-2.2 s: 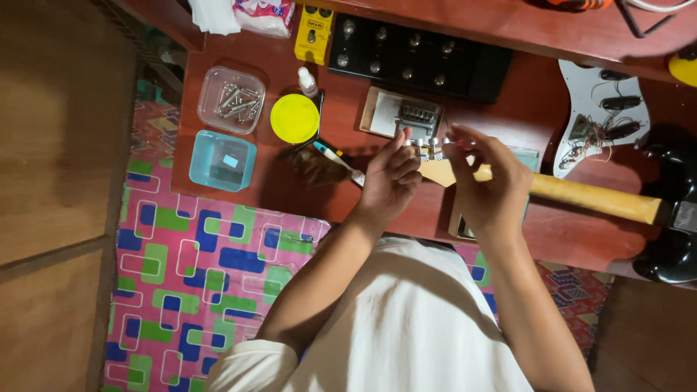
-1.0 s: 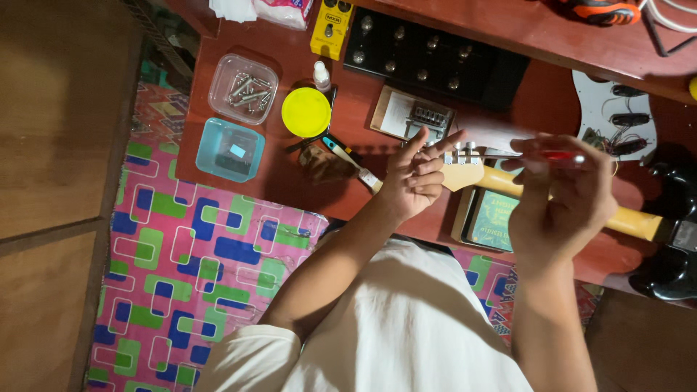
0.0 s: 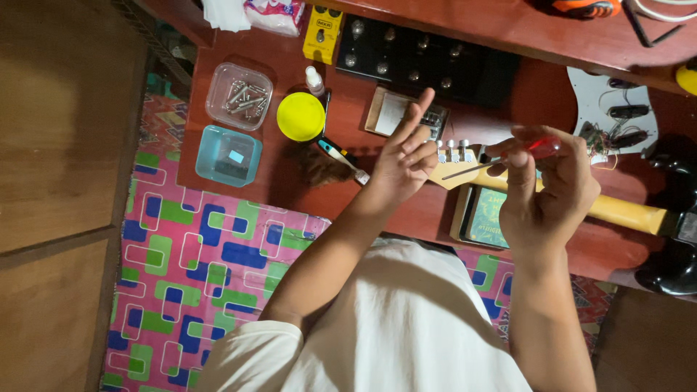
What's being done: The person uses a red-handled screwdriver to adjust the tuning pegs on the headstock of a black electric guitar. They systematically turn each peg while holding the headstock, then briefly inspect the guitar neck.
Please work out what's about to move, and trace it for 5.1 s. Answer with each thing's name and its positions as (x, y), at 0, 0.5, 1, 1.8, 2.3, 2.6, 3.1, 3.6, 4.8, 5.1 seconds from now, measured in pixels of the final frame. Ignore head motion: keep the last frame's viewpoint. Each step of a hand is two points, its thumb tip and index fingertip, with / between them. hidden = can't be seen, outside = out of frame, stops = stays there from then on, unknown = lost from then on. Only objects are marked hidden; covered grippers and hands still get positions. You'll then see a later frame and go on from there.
red-handled screwdriver: (512, 157) (510, 145) (495, 148) (458, 154) (503, 173) (505, 177) (491, 170) (501, 171) (398, 183) (433, 190)
left hand: (409, 114)/(426, 92) (396, 122)/(443, 110) (406, 113)/(424, 104) (405, 154)/(412, 148) (413, 165)/(412, 164) (416, 166)/(417, 159) (419, 160)/(420, 162) (439, 168)/(428, 169) (199, 163)/(196, 171) (238, 162)/(229, 168)
right hand: (525, 153)/(526, 138) (518, 141)/(525, 134) (505, 143)/(506, 129) (471, 150)/(472, 143) (521, 172)/(517, 164) (521, 173)/(517, 167) (507, 163)/(501, 159) (514, 164)/(506, 160) (414, 186)/(413, 171) (440, 190)/(436, 179)

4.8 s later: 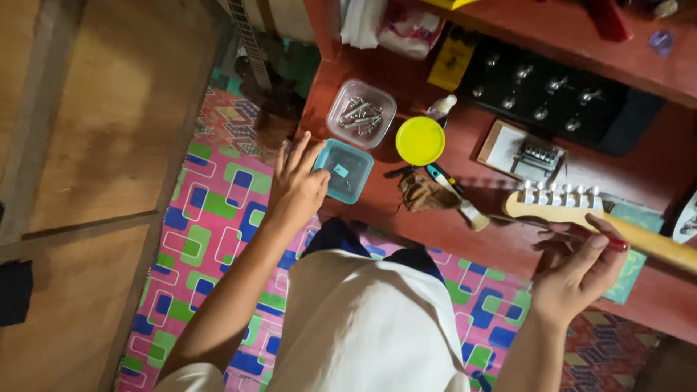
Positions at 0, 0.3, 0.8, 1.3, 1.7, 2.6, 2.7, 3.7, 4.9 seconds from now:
red-handled screwdriver: (572, 233) (598, 243) (622, 230) (618, 230) (620, 230) (606, 219) (611, 219) (629, 206) (637, 206)
left hand: (326, 177)/(322, 184) (380, 184)/(371, 189) (531, 187)/(527, 181) (529, 188)/(518, 189) (532, 188)/(521, 191) (657, 232)/(655, 221) (668, 239)/(652, 220) (657, 217)/(670, 205) (653, 212)/(678, 207)
right hand: (603, 241)/(588, 222) (610, 245)/(600, 232) (642, 233)/(627, 227) (638, 234)/(623, 228) (633, 232)/(620, 229) (581, 223)/(613, 211) (580, 217)/(597, 217) (595, 213)/(623, 184) (603, 212)/(626, 202)

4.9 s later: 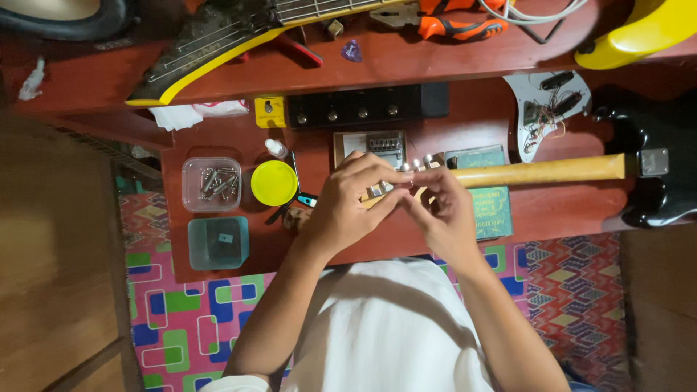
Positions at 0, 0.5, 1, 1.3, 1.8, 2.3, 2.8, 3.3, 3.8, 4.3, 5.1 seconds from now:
red-handled screwdriver: (405, 183) (408, 198) (428, 179) (433, 175) (444, 188) (475, 167) (452, 176) (248, 291) (256, 336) (478, 319) (560, 238)
left hand: (406, 187)/(414, 178) (417, 193)/(407, 187) (379, 199)/(378, 197) (377, 198)/(378, 195) (384, 198)/(377, 196) (382, 204)/(379, 197) (249, 241)/(242, 244) (213, 256)/(208, 257) (213, 253)/(210, 252) (398, 278)/(396, 270) (485, 234)/(461, 208)
right hand: (396, 194)/(409, 177) (388, 205)/(396, 186) (417, 177)/(417, 175) (416, 175)/(411, 157) (409, 183)/(408, 172) (453, 169)/(448, 153) (448, 174)/(437, 170) (284, 272)/(278, 264) (290, 303)/(285, 288) (463, 293)/(449, 278) (509, 229)/(517, 205)

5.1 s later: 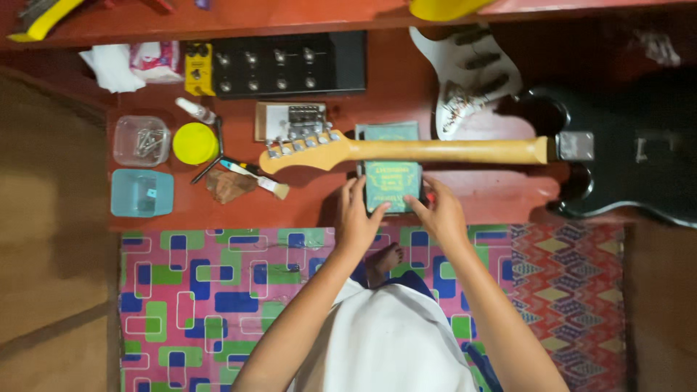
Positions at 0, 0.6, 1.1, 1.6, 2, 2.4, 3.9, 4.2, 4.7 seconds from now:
red-handled screwdriver: (429, 199) (445, 226) (416, 195) (310, 198) (294, 183) hidden (321, 160) stops
black and sunburst electric guitar: (528, 151) (528, 151) (528, 151) (528, 151) (528, 151) (528, 151) (582, 175) (583, 162) (549, 166)
small brush with white and teal handle: (256, 179) (256, 179) (256, 179) (256, 179) (237, 184) (230, 182) (262, 175) stops
left hand: (388, 205)/(363, 176) (450, 232)/(445, 190) (411, 211)/(421, 190) (302, 211)/(305, 197) (284, 191)/(288, 187) (279, 191)/(279, 197) (516, 191)/(499, 173) (513, 184)/(485, 172) (481, 180)/(458, 159)
right hand: (405, 198)/(422, 177) (469, 177)/(456, 170) (458, 190)/(460, 187) (396, 209)/(398, 190) (379, 203)/(387, 181) (417, 220)/(416, 189) outside (675, 98)/(694, 71) (592, 108)/(587, 86)

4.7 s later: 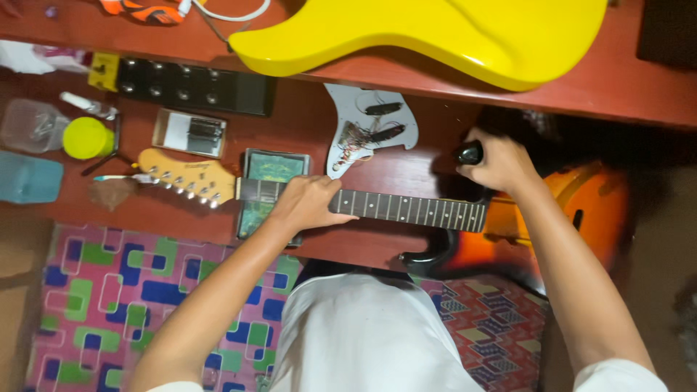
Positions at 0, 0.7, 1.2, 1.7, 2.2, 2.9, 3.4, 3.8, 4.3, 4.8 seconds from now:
black and sunburst electric guitar: (446, 213) (445, 214) (471, 214) stops
black Y-shaped socket wrench: (115, 154) (115, 154) (115, 154) (148, 149) (149, 144) (196, 195) (182, 196) (208, 184) (194, 195) (208, 199)
small brush with white and teal handle: (122, 177) (122, 177) (120, 185) (97, 174) (123, 180) stops
left hand: (350, 220)/(332, 195) (344, 223)/(337, 187) (134, 201)/(138, 190) (129, 193)/(132, 186) (127, 194)/(128, 180) (155, 165)/(148, 132) (187, 161)/(178, 176) (184, 202)/(179, 212) (220, 230)/(221, 213) (194, 137)/(199, 143)
right hand: (460, 169)/(463, 147) (449, 174)/(451, 146) (254, 204)/(249, 193) (159, 168)/(160, 156) (145, 175)/(146, 158) (225, 205)/(223, 195) (198, 229)/(235, 185) (241, 150)/(240, 151) (194, 216)/(231, 214) (249, 223)/(243, 220)

